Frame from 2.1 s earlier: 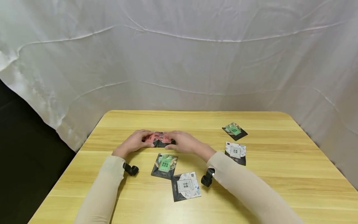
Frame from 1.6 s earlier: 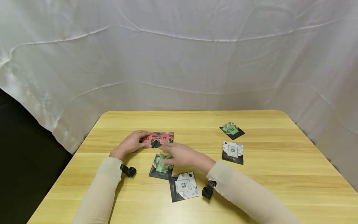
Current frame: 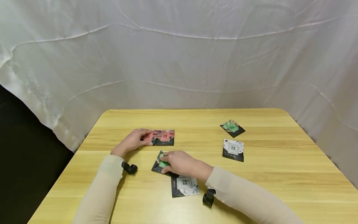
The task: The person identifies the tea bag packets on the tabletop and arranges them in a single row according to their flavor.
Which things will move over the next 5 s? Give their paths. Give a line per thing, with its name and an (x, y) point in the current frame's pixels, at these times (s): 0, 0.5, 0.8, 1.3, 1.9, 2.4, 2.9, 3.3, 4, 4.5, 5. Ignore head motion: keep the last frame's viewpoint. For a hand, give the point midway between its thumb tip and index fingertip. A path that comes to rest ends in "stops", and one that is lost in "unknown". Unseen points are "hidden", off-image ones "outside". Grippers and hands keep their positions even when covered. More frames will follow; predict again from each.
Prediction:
green and black tea bag packet: (165, 164) (171, 161) (175, 160) (180, 154) (184, 151) (185, 148) (185, 143) (185, 140) stops
right hand: (161, 165) (166, 162) (171, 159) (177, 156) (180, 152) (181, 148) (181, 144) (180, 141) (180, 139) unknown

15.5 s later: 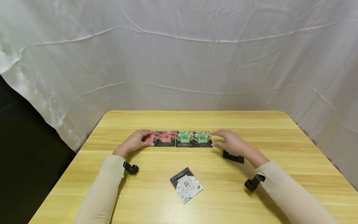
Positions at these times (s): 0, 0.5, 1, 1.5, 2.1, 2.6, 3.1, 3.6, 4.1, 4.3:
white and black tea bag packet: (233, 152) (233, 152) (234, 152) (234, 152) (235, 151) (234, 149) (231, 145) (227, 141) (224, 140) (224, 140)
right hand: (213, 138) (223, 144) (231, 148) (232, 150) (230, 149) (229, 147) (226, 144) (222, 142) (219, 140) (219, 140)

